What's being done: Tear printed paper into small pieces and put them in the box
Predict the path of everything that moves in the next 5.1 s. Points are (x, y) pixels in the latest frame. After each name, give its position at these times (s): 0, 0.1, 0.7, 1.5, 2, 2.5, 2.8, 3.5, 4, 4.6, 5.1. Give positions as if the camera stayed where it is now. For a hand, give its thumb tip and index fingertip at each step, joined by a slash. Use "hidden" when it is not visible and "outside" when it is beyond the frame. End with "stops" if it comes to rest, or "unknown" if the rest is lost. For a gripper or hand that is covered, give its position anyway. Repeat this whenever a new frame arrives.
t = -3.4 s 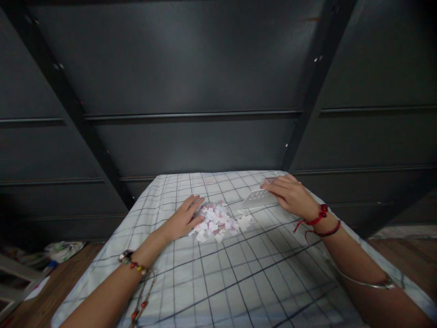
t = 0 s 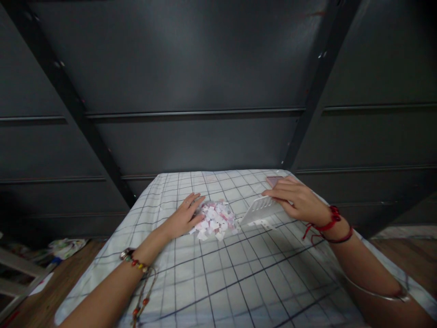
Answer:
white slotted plastic scraper: (262, 209) (262, 210) (260, 213) (262, 210) (261, 207) (262, 203) (262, 200) (265, 229) (279, 251) (261, 266) (264, 276)
small bunch of white paper scraps: (258, 222) (258, 222) (258, 222) (258, 222) (258, 222) (258, 222) (258, 222) (263, 262) (279, 321) outside outside
left hand: (204, 216)/(205, 199) (204, 216)/(205, 199) (204, 216)/(205, 198) (204, 216)/(205, 198) (204, 216)/(205, 199) (203, 216)/(205, 198) (207, 221)/(212, 203) (213, 265)/(224, 233) (194, 299)/(202, 253) (195, 296)/(205, 252) (196, 305)/(203, 250)
right hand: (276, 196)/(262, 197) (276, 196)/(262, 198) (272, 199)/(261, 200) (275, 197)/(262, 198) (275, 198)/(260, 198) (279, 195)/(264, 193) (278, 193)/(265, 191) (288, 225)/(273, 223) (299, 237)/(283, 234) (302, 275)/(282, 267) (292, 260)/(267, 258)

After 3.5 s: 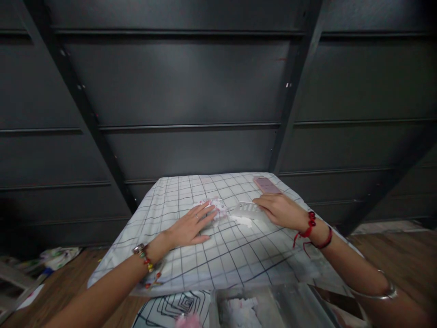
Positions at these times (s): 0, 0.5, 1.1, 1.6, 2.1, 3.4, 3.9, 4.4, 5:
white slotted plastic scraper: (247, 210) (255, 222) (242, 230) (245, 237) (258, 289) (221, 193) (232, 198) (235, 197) (241, 199)
pile of pink and white paper scraps: (216, 208) (216, 208) (216, 208) (216, 208) (216, 208) (210, 214) stops
small bunch of white paper scraps: (241, 220) (247, 241) (241, 249) (238, 257) (249, 327) hidden hidden hidden hidden
left hand: (210, 239)/(218, 215) (197, 259)/(203, 226) (198, 259)/(205, 228) (199, 264)/(203, 227) (198, 261)/(202, 227) (195, 217)/(193, 193) (193, 228)/(193, 197) unknown
right hand: (262, 205)/(253, 206) (267, 211)/(258, 211) (266, 230)/(256, 229) (261, 223)/(247, 226) (283, 273)/(274, 283) (233, 186)/(220, 183) (245, 190)/(229, 188) (246, 189)/(235, 191) (249, 188)/(241, 190)

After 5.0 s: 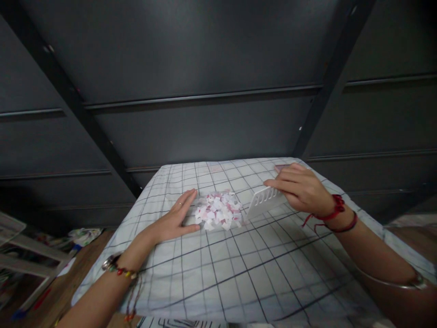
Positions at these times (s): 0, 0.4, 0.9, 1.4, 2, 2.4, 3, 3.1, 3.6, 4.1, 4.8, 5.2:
white slotted plastic scraper: (266, 200) (262, 198) (269, 196) (264, 202) (265, 211) (269, 207) (273, 252) (261, 268) (249, 318) outside (239, 204) (228, 200)
right hand: (279, 184)/(266, 186) (280, 183)/(263, 184) (284, 182)/(268, 181) (279, 186)/(265, 187) (274, 192)/(262, 193) (280, 188)/(266, 189) (315, 258)/(283, 241) (306, 278)/(273, 258) outside/(264, 298) outside (263, 192)/(238, 188) (250, 189)/(229, 186)

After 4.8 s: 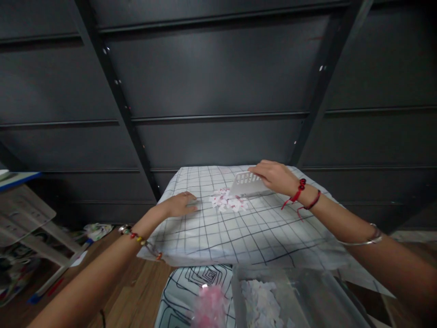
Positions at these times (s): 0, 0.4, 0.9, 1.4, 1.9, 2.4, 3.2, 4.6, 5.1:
white slotted plastic scraper: (248, 183) (240, 183) (250, 184) (254, 186) (257, 190) (256, 192) (264, 190) (257, 193) (259, 195)
left hand: (197, 209)/(196, 200) (214, 191)/(209, 180) (215, 192)/(212, 181) (217, 195)/(216, 184) (219, 196)/(217, 185) stops
right hand: (263, 175)/(247, 174) (255, 176)/(241, 175) (265, 179)/(251, 176) (271, 179)/(258, 178) (271, 182)/(259, 182) (270, 185)/(258, 185) (275, 180)/(265, 180) (272, 185)/(260, 184) (273, 186)/(261, 185)

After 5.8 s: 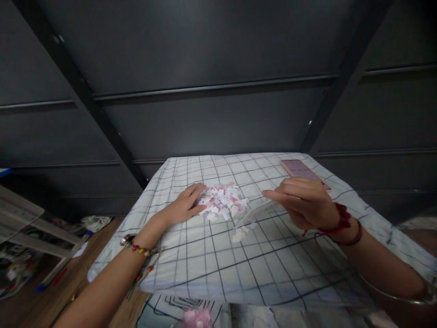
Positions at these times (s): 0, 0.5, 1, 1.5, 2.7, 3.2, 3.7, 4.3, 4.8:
white slotted plastic scraper: (257, 211) (258, 205) (260, 205) (263, 202) (269, 191) (267, 195) (265, 200) (267, 197) (272, 195)
right hand: (283, 199)/(262, 198) (284, 196)/(264, 192) (285, 191)/(266, 189) (286, 190)/(267, 187) (293, 181)/(274, 177) (288, 182)/(272, 179) (284, 188)/(269, 186) (287, 184)/(271, 182) (292, 181)/(275, 179)

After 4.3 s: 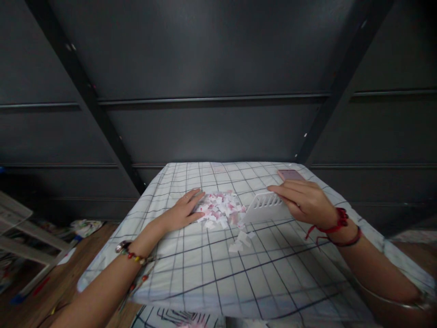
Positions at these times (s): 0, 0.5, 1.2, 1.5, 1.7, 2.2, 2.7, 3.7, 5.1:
white slotted plastic scraper: (266, 207) (270, 205) (270, 209) (270, 212) (270, 209) (272, 206) (274, 212) (279, 196) (274, 207)
right hand: (285, 194)/(269, 192) (290, 192)/(273, 189) (284, 192)/(272, 192) (282, 194)/(271, 195) (283, 193)/(272, 192) (287, 191)/(274, 191) (286, 194)/(274, 195) (295, 186)/(280, 180) (288, 192)/(275, 191)

